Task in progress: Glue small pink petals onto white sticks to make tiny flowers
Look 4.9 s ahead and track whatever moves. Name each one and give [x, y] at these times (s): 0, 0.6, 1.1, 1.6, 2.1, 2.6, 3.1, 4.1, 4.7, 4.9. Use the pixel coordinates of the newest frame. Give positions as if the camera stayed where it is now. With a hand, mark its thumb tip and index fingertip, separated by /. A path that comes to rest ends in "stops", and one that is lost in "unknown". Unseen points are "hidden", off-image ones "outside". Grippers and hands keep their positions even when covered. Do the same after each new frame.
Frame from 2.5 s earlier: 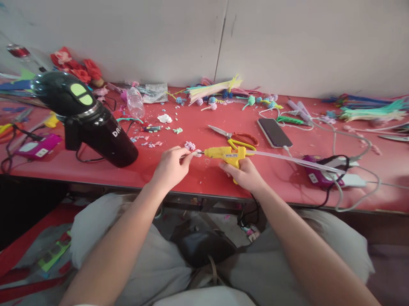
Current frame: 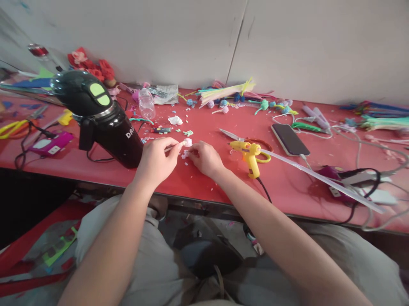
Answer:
white stick with pink flower head: [187, 143] [208, 146] [228, 153] [232, 157] [231, 159] [226, 159] [227, 161] [227, 164] [216, 159] [218, 158]
left hand: [182, 145]/[182, 151] [204, 150]/[202, 157] [224, 159]/[222, 165] [230, 161]/[227, 170] [228, 162]/[223, 171] [221, 164]/[219, 169] [223, 166]/[221, 171] [224, 167]/[222, 171] [212, 160]/[212, 165] [214, 161]/[213, 164]
right hand: [189, 153]/[188, 155] [227, 169]/[222, 166] [227, 165]/[225, 167] [229, 166]/[227, 170] [228, 168]/[226, 173] [237, 163]/[236, 169] [234, 163]/[233, 168] [231, 166]/[236, 165] [249, 168]/[270, 184] [243, 162]/[254, 163]

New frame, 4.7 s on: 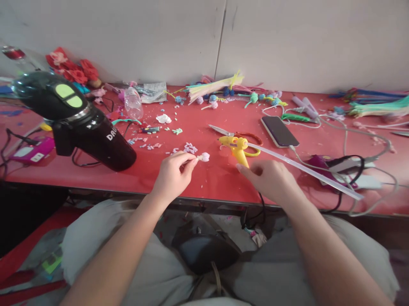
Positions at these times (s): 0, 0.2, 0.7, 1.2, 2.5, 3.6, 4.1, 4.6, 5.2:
yellow hot glue gun: [237, 145] [237, 146] [240, 157] [235, 164] [234, 164] [233, 141] stops
white stick with pink flower head: [203, 157] [205, 157] [196, 153] [198, 155] [198, 155] [174, 142] [177, 143] [174, 135] [217, 153]
left hand: [198, 159]/[199, 164] [199, 159]/[200, 162] [191, 156]/[193, 157] [192, 156]/[194, 158] [193, 155]/[194, 157] [167, 144]/[168, 147] [170, 143]/[171, 146] [169, 140]/[169, 143] [210, 156]/[207, 160]
right hand: [237, 164]/[258, 178] [231, 158]/[242, 158] [226, 163]/[228, 167] [222, 170]/[224, 174] [221, 168]/[218, 168] [223, 164]/[231, 170] [190, 151]/[188, 151] [200, 153]/[198, 156] [212, 165]/[214, 172]

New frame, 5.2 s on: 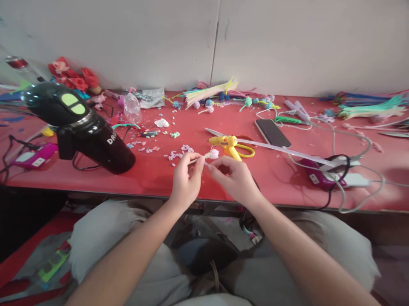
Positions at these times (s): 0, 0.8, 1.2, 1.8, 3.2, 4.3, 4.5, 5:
white stick with pink flower head: [212, 155] [211, 158] [209, 156] [211, 160] [212, 162] stops
left hand: [205, 158]/[202, 162] [206, 159]/[200, 164] [206, 159]/[200, 164] [205, 161]/[202, 165] [205, 161]/[203, 165] [212, 165]/[205, 169] [212, 166]/[205, 170] [209, 163]/[206, 165]
right hand: [207, 167]/[209, 173] [206, 167]/[207, 174] [207, 168]/[209, 174] [221, 160]/[220, 165] [216, 163]/[217, 159] [216, 165]/[215, 163] [216, 165]/[215, 163] [220, 162]/[217, 161]

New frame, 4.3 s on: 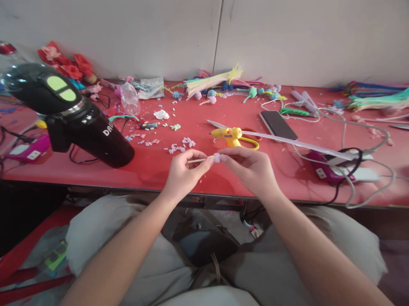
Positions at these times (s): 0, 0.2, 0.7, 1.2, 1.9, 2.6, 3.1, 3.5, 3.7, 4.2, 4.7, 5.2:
yellow hot glue gun: [231, 134] [231, 134] [231, 134] [231, 134] [231, 134] [231, 146] [233, 160] [232, 160] [233, 160] [232, 160] [232, 159] [228, 134]
white stick with pink flower head: [215, 158] [215, 158] [214, 157] [215, 158] [203, 153] [194, 154] [197, 155] [196, 155] [197, 155] [196, 155] [192, 152] [175, 148]
left hand: [215, 158]/[207, 162] [215, 159]/[207, 163] [212, 156]/[208, 158] [212, 155]/[209, 160] [201, 152]/[199, 155] [194, 153]/[190, 154] [194, 153]/[191, 155] [194, 154]/[191, 156] [194, 155]/[191, 156] [194, 154]/[191, 156] [189, 150]/[184, 151] [172, 147]/[169, 144]
right hand: [220, 158]/[218, 155] [220, 158]/[218, 155] [224, 154]/[220, 154] [217, 158]/[220, 157] [235, 151]/[250, 161] [221, 157]/[223, 155] [217, 165]/[216, 165] [217, 165]/[214, 162] [217, 166]/[213, 161] [218, 166]/[212, 160] [219, 164]/[214, 158] [225, 146]/[228, 144]

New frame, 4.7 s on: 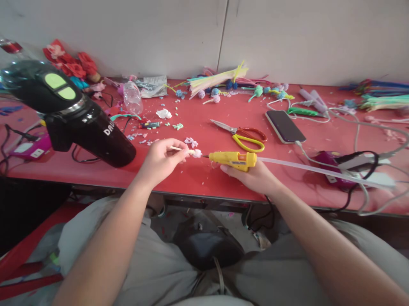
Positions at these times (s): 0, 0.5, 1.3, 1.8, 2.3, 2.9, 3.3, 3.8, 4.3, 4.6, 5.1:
yellow hot glue gun: [236, 161] [232, 135] stops
white stick with pink flower head: [194, 153] [177, 148] [173, 143] [175, 145] [193, 155] [213, 160] [215, 161] [215, 164] [215, 165] [212, 162] [212, 157]
left hand: [191, 150]/[187, 152] [174, 147]/[171, 145] [165, 140]/[162, 134] [167, 142]/[166, 136] [187, 149]/[191, 145] [207, 152]/[210, 147] [210, 153]/[212, 147] [209, 156]/[210, 155] [210, 158]/[211, 156] [208, 153]/[207, 153] [206, 150]/[206, 150]
right hand: [222, 165]/[217, 159] [229, 146]/[232, 145] [195, 146]/[197, 148] [199, 143]/[198, 147] [214, 153]/[209, 149] [224, 157]/[230, 159] [233, 152]/[234, 153] [227, 159]/[224, 163] [223, 162]/[219, 166] [223, 163]/[217, 165] [229, 157]/[226, 159]

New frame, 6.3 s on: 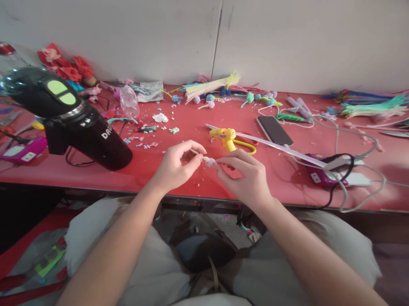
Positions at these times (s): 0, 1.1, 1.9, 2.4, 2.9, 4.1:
yellow hot glue gun: [226, 135] [226, 135] [226, 135] [226, 135] [226, 135] [228, 162]
white stick with pink flower head: [209, 162] [209, 163] [213, 162] [213, 162] [212, 158] [191, 155]
left hand: [204, 156]/[204, 155] [204, 157]/[206, 157] [205, 158]/[208, 158] [207, 159]/[210, 159] [207, 153]/[206, 149] [186, 148]/[187, 140]

